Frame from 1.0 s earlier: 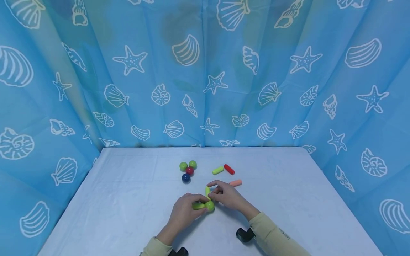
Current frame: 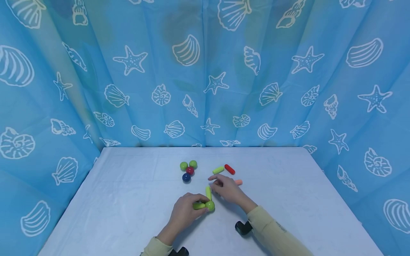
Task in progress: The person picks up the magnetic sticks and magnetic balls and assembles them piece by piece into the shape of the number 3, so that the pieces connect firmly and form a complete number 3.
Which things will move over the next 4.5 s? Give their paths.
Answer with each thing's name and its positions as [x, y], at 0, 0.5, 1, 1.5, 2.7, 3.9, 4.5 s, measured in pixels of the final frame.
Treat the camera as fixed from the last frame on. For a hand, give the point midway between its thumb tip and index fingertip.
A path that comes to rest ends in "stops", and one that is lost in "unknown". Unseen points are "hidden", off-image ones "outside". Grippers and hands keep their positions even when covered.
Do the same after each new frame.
green magnetic ball: [193, 164] [193, 164] [193, 164] [193, 164] [197, 165] [205, 178] [207, 182]
right hand: [212, 181] [209, 174] [206, 165] [201, 162] [201, 162] [208, 176] [210, 178]

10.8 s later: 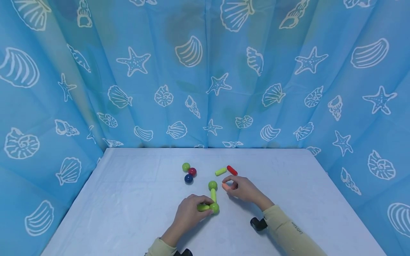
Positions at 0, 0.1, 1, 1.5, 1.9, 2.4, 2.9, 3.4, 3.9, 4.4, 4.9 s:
pink magnetic stick: [226, 187] [227, 187] [223, 180] [218, 174] [214, 172] [211, 173] stops
right hand: [227, 185] [227, 185] [225, 178] [220, 171] [217, 169] stops

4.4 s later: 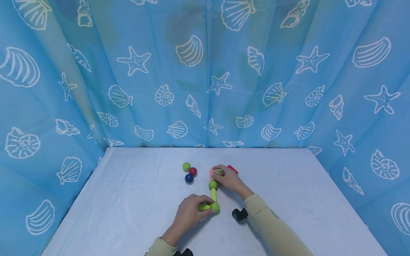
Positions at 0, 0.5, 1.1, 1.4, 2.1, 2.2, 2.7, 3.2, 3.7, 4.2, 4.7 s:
right hand: [215, 171] [215, 171] [217, 171] [217, 171] [212, 168] [211, 168] [206, 166] [200, 167] [196, 168] [196, 169] [199, 168]

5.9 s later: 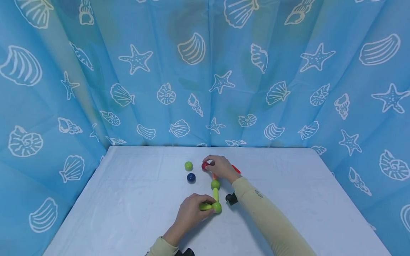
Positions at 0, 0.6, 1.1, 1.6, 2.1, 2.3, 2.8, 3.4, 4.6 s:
red magnetic ball: [206, 166] [209, 165] [213, 164] stops
right hand: [208, 164] [212, 162] [216, 162] [217, 162] [217, 163] [217, 164] [217, 164] [219, 163] [227, 169]

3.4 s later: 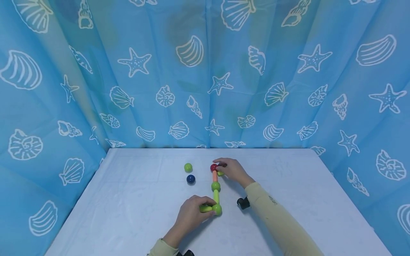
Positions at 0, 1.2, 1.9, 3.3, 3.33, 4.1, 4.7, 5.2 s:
lime green magnetic stick: [221, 174] [223, 173] [228, 179] [224, 169] [222, 169] [207, 165] [205, 166] [204, 168]
right hand: [218, 164] [227, 170] [231, 177] [228, 168] [228, 168] [212, 164] [209, 165] [209, 166]

